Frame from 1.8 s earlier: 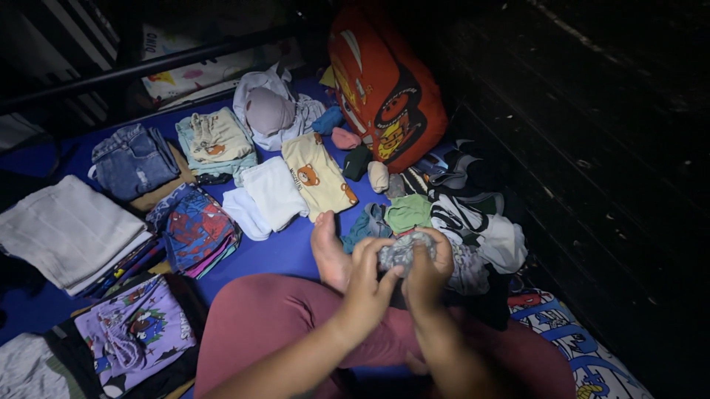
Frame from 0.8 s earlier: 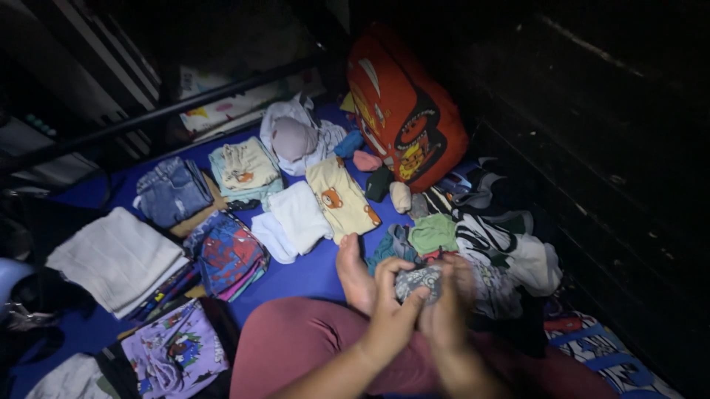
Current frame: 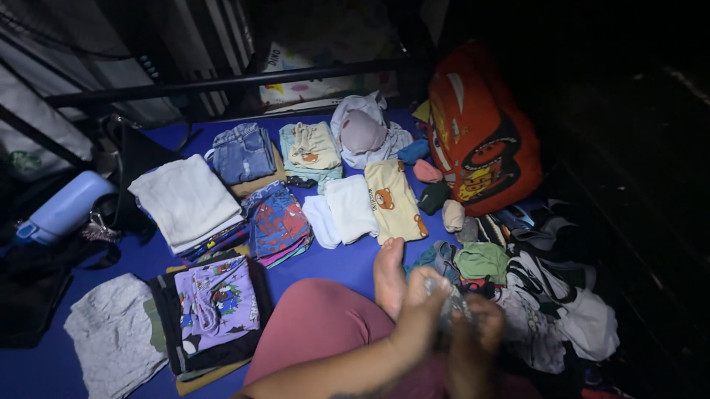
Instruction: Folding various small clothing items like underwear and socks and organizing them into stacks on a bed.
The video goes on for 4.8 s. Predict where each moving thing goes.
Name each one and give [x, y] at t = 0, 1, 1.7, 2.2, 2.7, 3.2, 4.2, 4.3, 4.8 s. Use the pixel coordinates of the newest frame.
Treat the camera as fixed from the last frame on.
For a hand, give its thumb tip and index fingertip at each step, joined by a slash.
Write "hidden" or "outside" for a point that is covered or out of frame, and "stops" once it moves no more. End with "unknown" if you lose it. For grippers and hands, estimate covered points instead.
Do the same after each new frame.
gray patterned rolled garment: [453, 305] [479, 334] [437, 269] [455, 197] stops
light green underwear: [481, 262] [481, 262] [481, 262] [475, 251] [553, 326] [546, 310] [471, 293] [466, 300] [486, 306]
left hand: [446, 283]/[439, 284] [488, 339]/[472, 320] [355, 213]/[347, 205] [391, 216]/[387, 209] [465, 317]/[473, 281] [426, 263]/[432, 267] [443, 292]/[445, 272] [446, 294]/[446, 273] [464, 295]/[453, 264]
right hand: [457, 314]/[472, 310] [522, 306]/[490, 309] [451, 269]/[450, 258] [475, 257]/[480, 256] [649, 343]/[643, 333] [708, 332]/[690, 302] [484, 299]/[484, 292] [500, 294]/[499, 285] [515, 321]/[511, 313]

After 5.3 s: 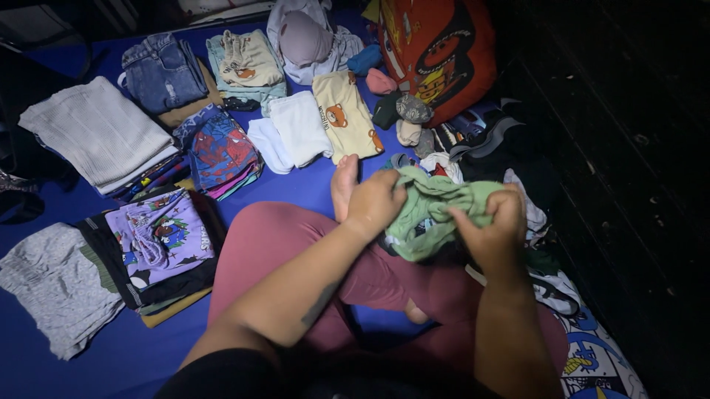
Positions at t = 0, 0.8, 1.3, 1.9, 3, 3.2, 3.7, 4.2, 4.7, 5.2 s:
light green underwear: [439, 211] [310, 178] [239, 296] [252, 301] [252, 222] [279, 185] [236, 232] [264, 273] [266, 256] [254, 251]
left hand: [403, 188]/[397, 183] [170, 156]/[194, 138] [173, 393]/outside [280, 260]/[286, 248] [117, 194]/[154, 189] [94, 176]/[121, 167] [96, 326]/[98, 304] [225, 361]/[203, 348] [248, 312]/[252, 309] [242, 300]/[252, 285]
right hand: [458, 207]/[491, 212] [479, 194]/[456, 173] [337, 340]/[322, 345] [325, 314]/[338, 306] [385, 156]/[400, 162] [431, 113]/[439, 98] [396, 255]/[388, 247] [324, 335]/[317, 309] [307, 287]/[299, 281] [310, 273]/[305, 268]

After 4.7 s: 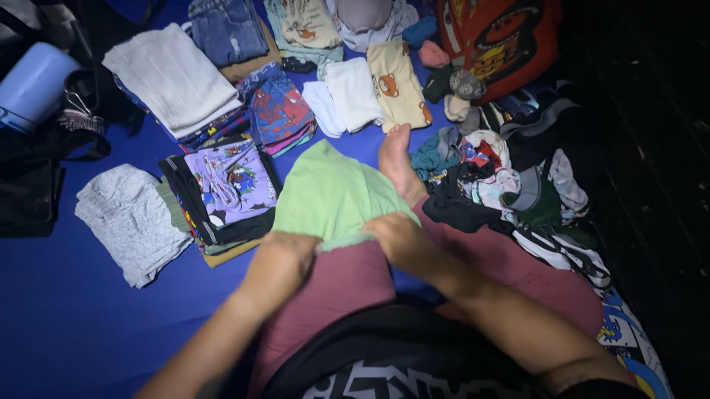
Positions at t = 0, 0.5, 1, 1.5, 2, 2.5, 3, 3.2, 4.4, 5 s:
light green underwear: [336, 199] [329, 193] [328, 187] [328, 183] [326, 177] [332, 172] [327, 170] [329, 168] [319, 204] [315, 201]
left hand: [316, 249]/[318, 248] [315, 236]/[325, 223] [319, 212]/[314, 213] [334, 225]/[327, 210] [323, 197]/[322, 193] [317, 177]/[313, 166] [316, 170]/[311, 164] [320, 180]/[320, 172] [324, 160]/[305, 158] [340, 231]/[333, 198]
right hand: [371, 232]/[362, 226] [375, 219]/[370, 214] [365, 202]/[367, 203] [363, 195]/[359, 197] [359, 190]/[355, 186] [345, 190]/[343, 178] [352, 170]/[344, 160] [354, 184]/[347, 169] [348, 206]/[340, 176] [340, 211]/[336, 185]

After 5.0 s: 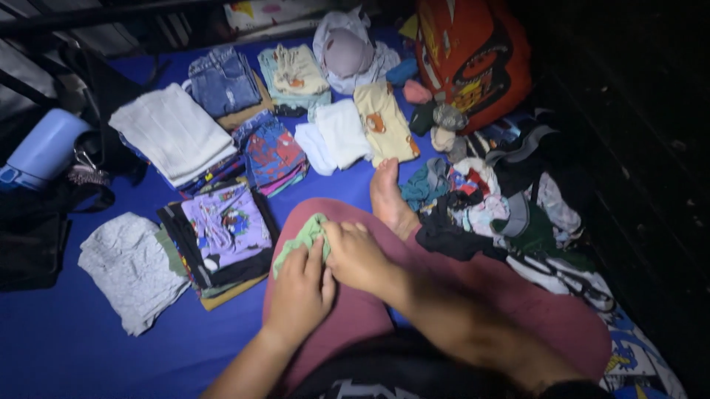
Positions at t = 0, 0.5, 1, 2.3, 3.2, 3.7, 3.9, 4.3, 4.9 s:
light green underwear: [304, 242] [402, 232] [451, 210] [436, 212] [424, 218] [431, 214] [428, 214] [406, 225] [407, 231]
left hand: [329, 271]/[321, 238] [396, 255]/[408, 224] [458, 191]/[467, 183] [443, 181]/[446, 183] [448, 182]/[432, 185] [446, 185]/[442, 184] [440, 182]/[440, 187] [427, 168]/[429, 178] [433, 175]/[436, 178]
right hand: [329, 250]/[325, 225] [419, 228]/[430, 210] [476, 206]/[481, 194] [474, 192]/[472, 188] [445, 211]/[452, 195] [460, 200]/[461, 202] [460, 201]/[458, 202] [445, 213]/[437, 205] [441, 213]/[446, 210]

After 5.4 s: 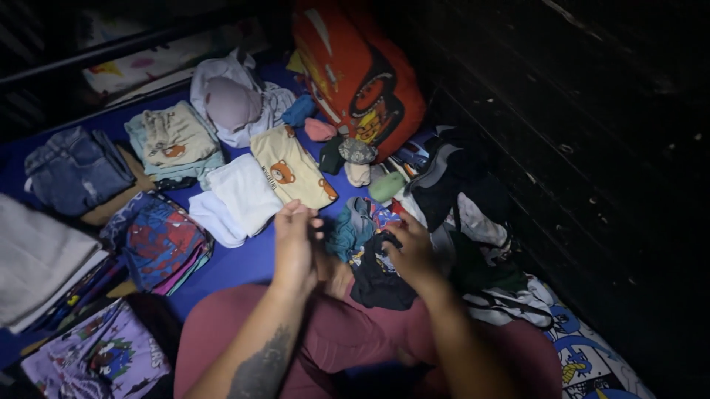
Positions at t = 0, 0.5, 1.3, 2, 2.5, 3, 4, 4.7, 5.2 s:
red and black robot-print boxer briefs: [386, 215] [386, 215] [383, 287] [388, 240] [352, 236] [247, 376] [247, 393] [256, 373] [234, 379]
left hand: [304, 208]/[299, 203] [305, 216]/[303, 209] [367, 245]/[372, 233] [325, 212]/[335, 217] [294, 205]/[306, 210] [155, 378]/[130, 364] outside [187, 390]/[179, 378] outside/[224, 368]
right hand: [385, 240]/[387, 223] [400, 230]/[412, 226] [392, 269]/[389, 256] [455, 215]/[459, 210] [408, 264]/[407, 259] outside outside [308, 293]/[307, 282] outside/[229, 369]

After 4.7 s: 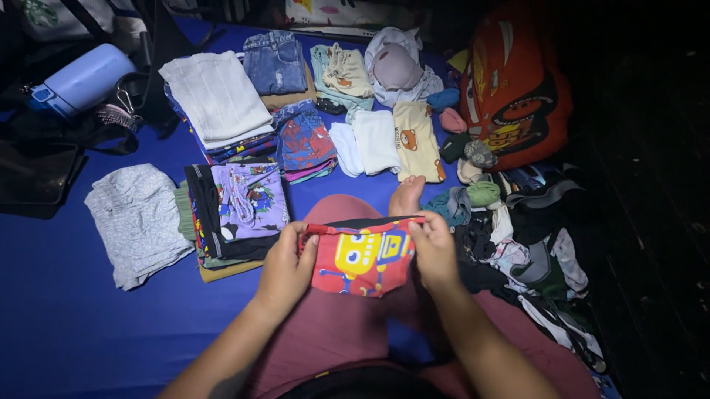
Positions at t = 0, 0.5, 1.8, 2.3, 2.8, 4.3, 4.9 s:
red and black robot-print boxer briefs: [361, 257] [356, 238] [359, 114] [326, 116] [323, 119] [326, 131] [326, 131]
pale floral underwear: [510, 260] [510, 260] [510, 260] [510, 260] [510, 260] [494, 265] [494, 243]
left hand: [318, 238]/[312, 228] [343, 266]/[348, 238] [343, 123]/[331, 125] [299, 102]/[305, 108] [317, 116]/[304, 98] [506, 249]/[511, 222] [465, 189]/[441, 168]
right hand: [416, 225]/[416, 218] [339, 290]/[349, 241] [419, 281]/[415, 273] [422, 283]/[417, 272] [419, 271]/[415, 262] [504, 263]/[505, 253] [619, 243]/[601, 233]

